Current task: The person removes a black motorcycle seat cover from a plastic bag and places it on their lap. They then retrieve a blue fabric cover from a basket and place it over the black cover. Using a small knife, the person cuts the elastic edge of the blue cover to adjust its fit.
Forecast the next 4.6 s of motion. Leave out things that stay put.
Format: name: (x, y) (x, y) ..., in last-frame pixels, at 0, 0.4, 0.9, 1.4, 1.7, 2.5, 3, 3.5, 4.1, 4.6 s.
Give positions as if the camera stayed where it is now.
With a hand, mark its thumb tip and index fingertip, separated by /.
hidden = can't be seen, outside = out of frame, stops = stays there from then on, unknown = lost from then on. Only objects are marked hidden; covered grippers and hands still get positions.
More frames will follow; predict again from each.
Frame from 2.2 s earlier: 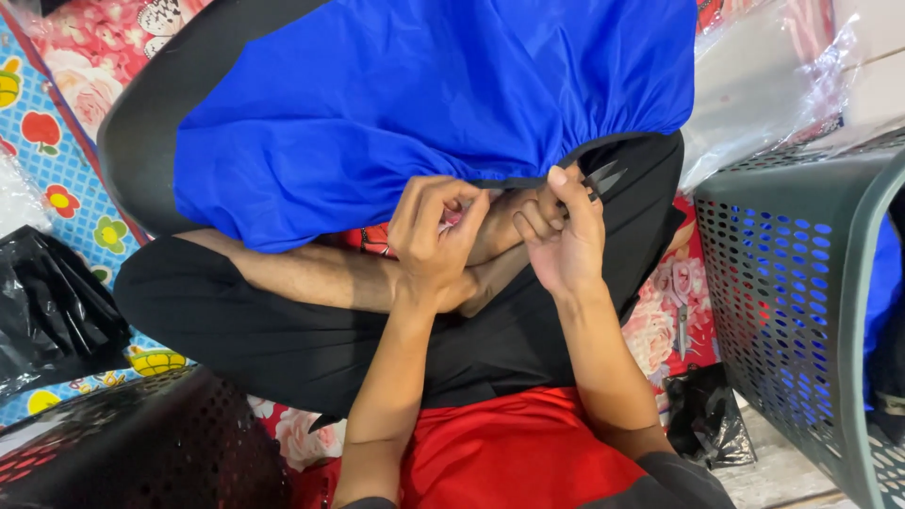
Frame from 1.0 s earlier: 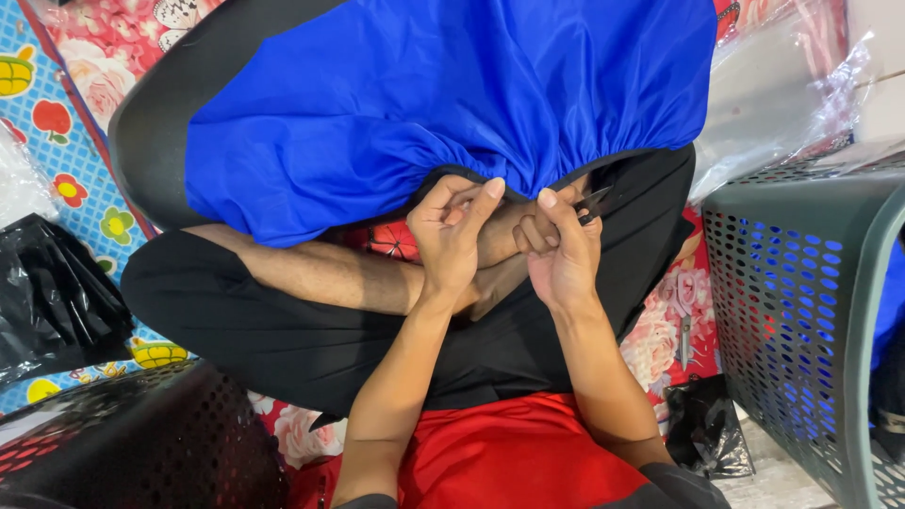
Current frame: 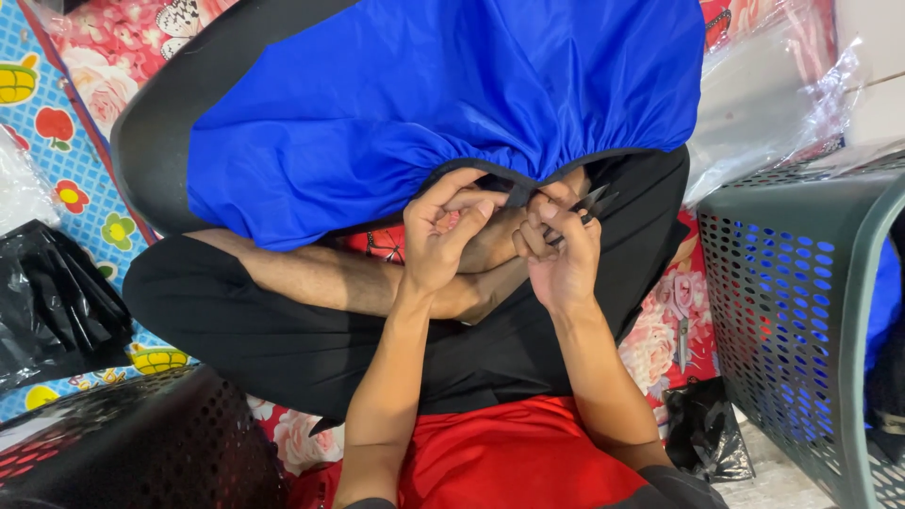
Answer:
blue fabric cover with elastic edge: (455, 99) (447, 102) (429, 110) (433, 117) stops
small black thread snips: (581, 211) (569, 217) (561, 199) (561, 185) (562, 191) (567, 194) (568, 215) (576, 204) stops
left hand: (493, 207)/(495, 179) (497, 192)/(489, 193) (481, 195)/(488, 198) (503, 203)/(506, 188) (488, 184)/(490, 195) (489, 187)/(491, 189) (499, 195)/(499, 186) (495, 178)/(491, 171) (480, 200)/(494, 208) (502, 202)/(502, 203)
right hand: (542, 201)/(542, 213) (535, 192)/(584, 171) (528, 188)/(526, 197) (532, 173)/(541, 206) (526, 177)/(532, 197) (536, 183)/(529, 182) (519, 205)/(545, 190) (522, 208)/(536, 180) (525, 206)/(537, 181) (525, 208)/(538, 192)

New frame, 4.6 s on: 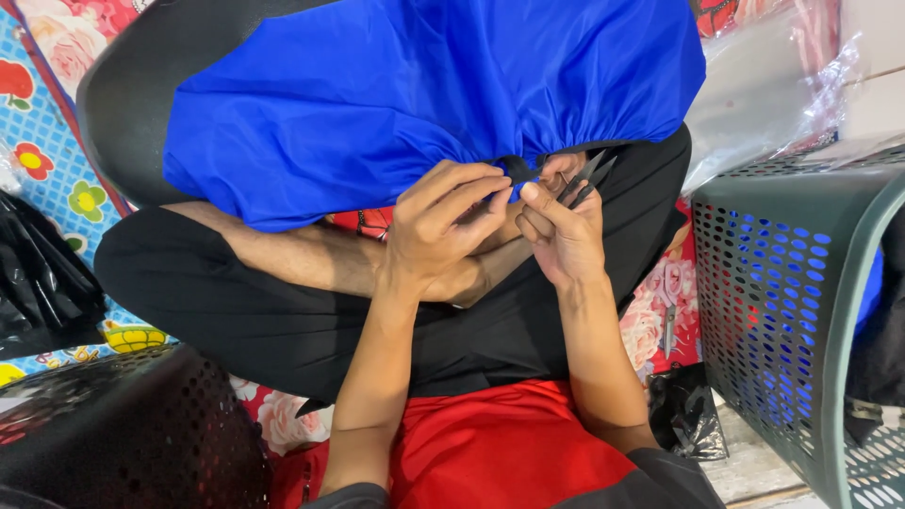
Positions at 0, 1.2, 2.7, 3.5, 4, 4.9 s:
small black thread snips: (583, 185) (562, 203) (514, 205) stops
left hand: (508, 183)/(509, 184) (501, 173)/(499, 171) (503, 170)/(497, 164) (504, 169)/(499, 168) (507, 173)/(500, 174) (510, 178)/(506, 178)
right hand: (527, 192)/(543, 175) (575, 196)/(543, 182) (513, 198)/(497, 197) (514, 195)/(499, 201) stops

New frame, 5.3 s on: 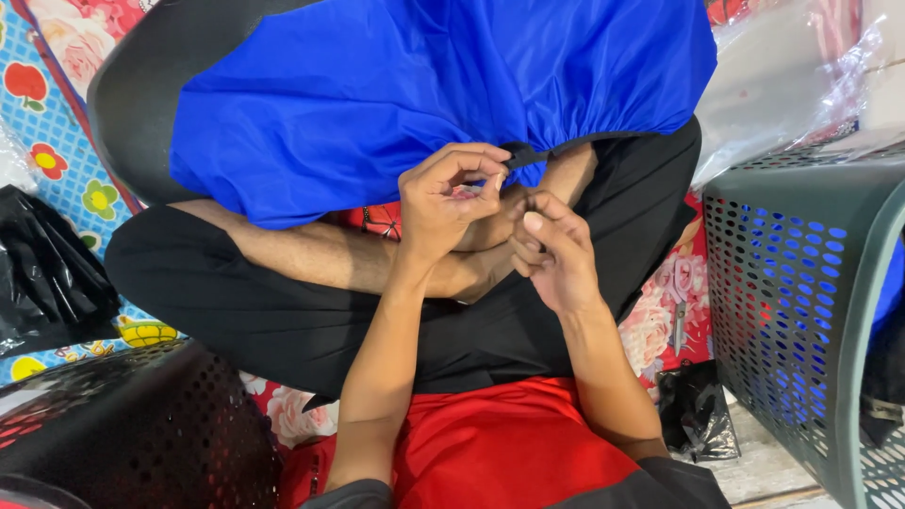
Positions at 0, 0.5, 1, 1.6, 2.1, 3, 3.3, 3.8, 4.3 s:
small black thread snips: (527, 216) (588, 183) (588, 182) (581, 186) (545, 209) (535, 200) stops
left hand: (503, 172)/(498, 170) (496, 195)/(496, 189) (491, 221)/(490, 200) (513, 190)/(511, 174) (510, 181)/(514, 171) (506, 179)/(514, 180) stops
right hand: (525, 217)/(510, 211) (536, 173)/(539, 163) (532, 173)/(537, 165) (532, 177)/(536, 168) (525, 208)/(538, 177) (522, 194)/(540, 167) stops

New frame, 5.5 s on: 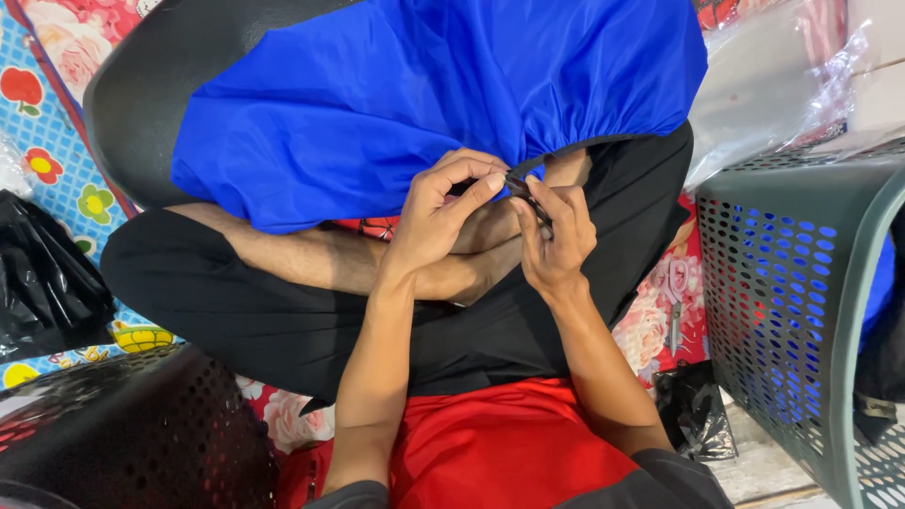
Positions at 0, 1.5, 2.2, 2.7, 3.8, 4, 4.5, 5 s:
small black thread snips: (529, 199) (530, 202) (529, 203) (529, 203) (554, 212) (541, 214) (532, 205) (546, 214)
right hand: (515, 195)/(531, 173) (519, 199)/(533, 179) (519, 196)/(527, 179) (511, 195)/(527, 173) (539, 199)/(553, 179) (521, 204)/(538, 181) (513, 199)/(528, 176) (530, 203)/(545, 185)

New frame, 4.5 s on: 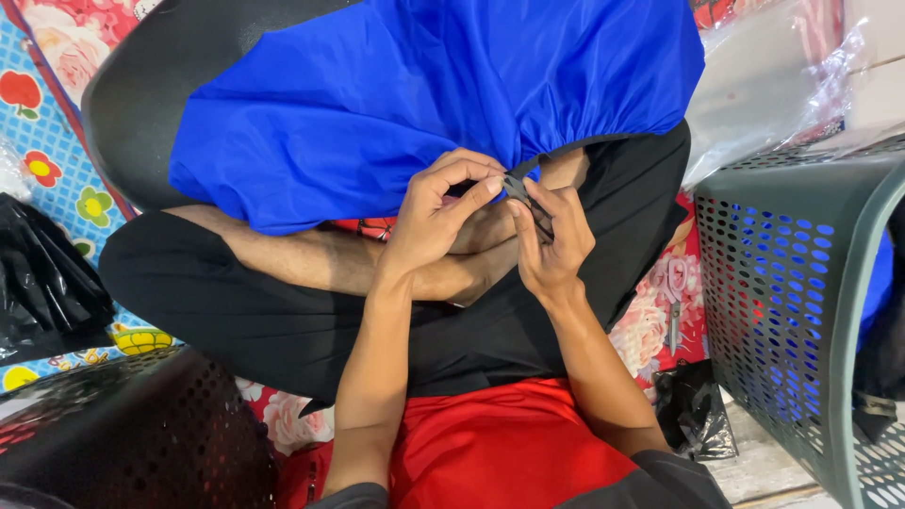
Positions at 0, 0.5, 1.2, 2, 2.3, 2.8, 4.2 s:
small black thread snips: (530, 204) (545, 212) (529, 202) (528, 204) (536, 208) (563, 213) (541, 211)
left hand: (498, 183)/(502, 187) (497, 182)/(504, 186) (500, 183)/(504, 189) (498, 183)/(504, 191) (498, 181)/(506, 188) (497, 182)/(503, 185) (513, 191)/(503, 167)
right hand: (511, 198)/(526, 175) (529, 201)/(543, 183) (509, 199)/(527, 176) (506, 195)/(524, 175) (521, 196)/(533, 177) (555, 201)/(570, 180) (524, 205)/(540, 180)

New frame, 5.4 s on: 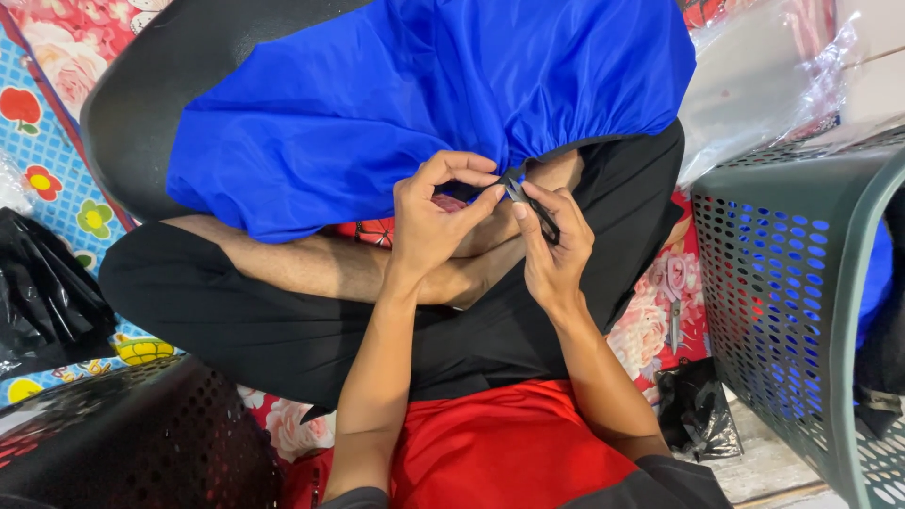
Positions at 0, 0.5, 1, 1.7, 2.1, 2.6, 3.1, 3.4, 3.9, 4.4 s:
left hand: (502, 190)/(489, 169) (502, 190)/(494, 176) (505, 186)/(509, 175) (493, 167)/(498, 169) (492, 168)/(496, 175) stops
right hand: (514, 203)/(519, 181) (514, 204)/(521, 182) (528, 205)/(523, 188) (516, 209)/(524, 187) (510, 207)/(524, 183) (511, 209)/(512, 192) (523, 199)/(501, 195) (525, 196)/(502, 192) (530, 194)/(504, 190) (527, 196)/(509, 195)

